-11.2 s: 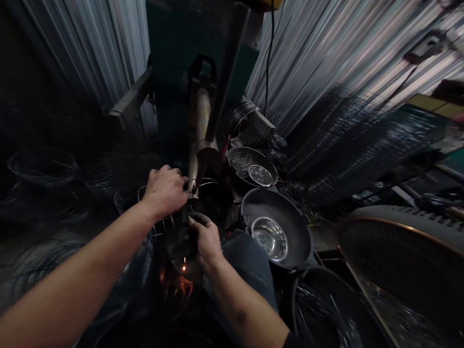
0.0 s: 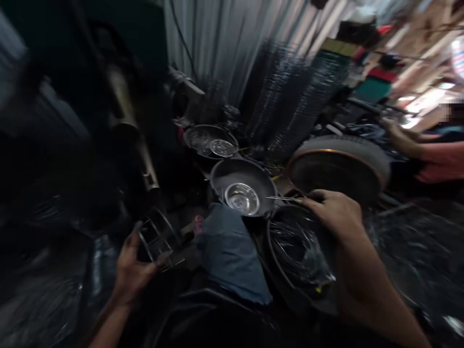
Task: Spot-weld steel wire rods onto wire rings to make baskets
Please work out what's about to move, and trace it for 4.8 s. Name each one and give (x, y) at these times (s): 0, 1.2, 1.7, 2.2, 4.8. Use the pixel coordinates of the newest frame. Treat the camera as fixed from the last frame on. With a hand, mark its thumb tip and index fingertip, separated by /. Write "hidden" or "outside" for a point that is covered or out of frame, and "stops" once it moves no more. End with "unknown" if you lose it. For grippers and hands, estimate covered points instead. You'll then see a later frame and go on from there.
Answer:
bent steel wire rod: (286, 199) (166, 182) (162, 179) (161, 174) (169, 175)
right hand: (295, 198)/(301, 200) (171, 175)/(180, 175) (168, 172)/(178, 172) (165, 167)/(175, 167) (188, 160)/(190, 165)

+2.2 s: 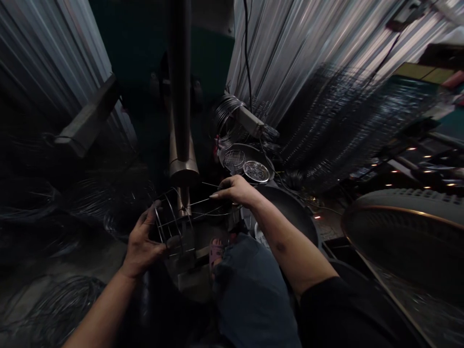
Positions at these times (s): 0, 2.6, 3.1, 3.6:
right hand: (209, 197)/(217, 196) (233, 190)/(232, 194) (220, 212)/(212, 210) (207, 211)/(201, 211)

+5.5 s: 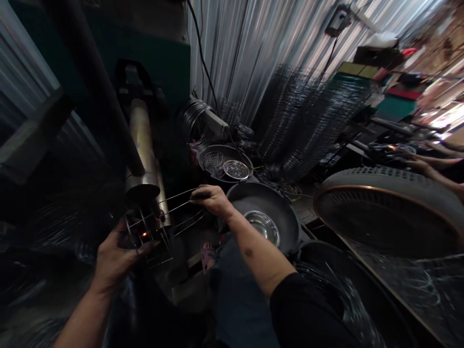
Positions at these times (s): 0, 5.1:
right hand: (188, 202)/(189, 200) (170, 198)/(178, 201)

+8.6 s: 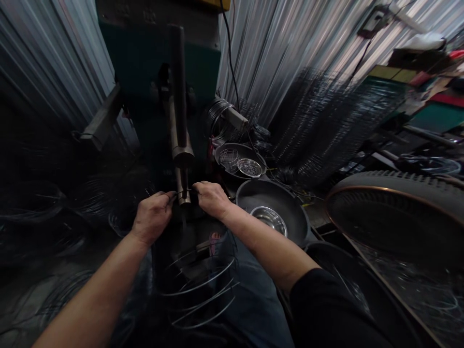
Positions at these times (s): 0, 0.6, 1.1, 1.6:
right hand: (197, 192)/(192, 191) (200, 194)/(193, 192) (197, 194)/(193, 195) (202, 195)/(204, 192)

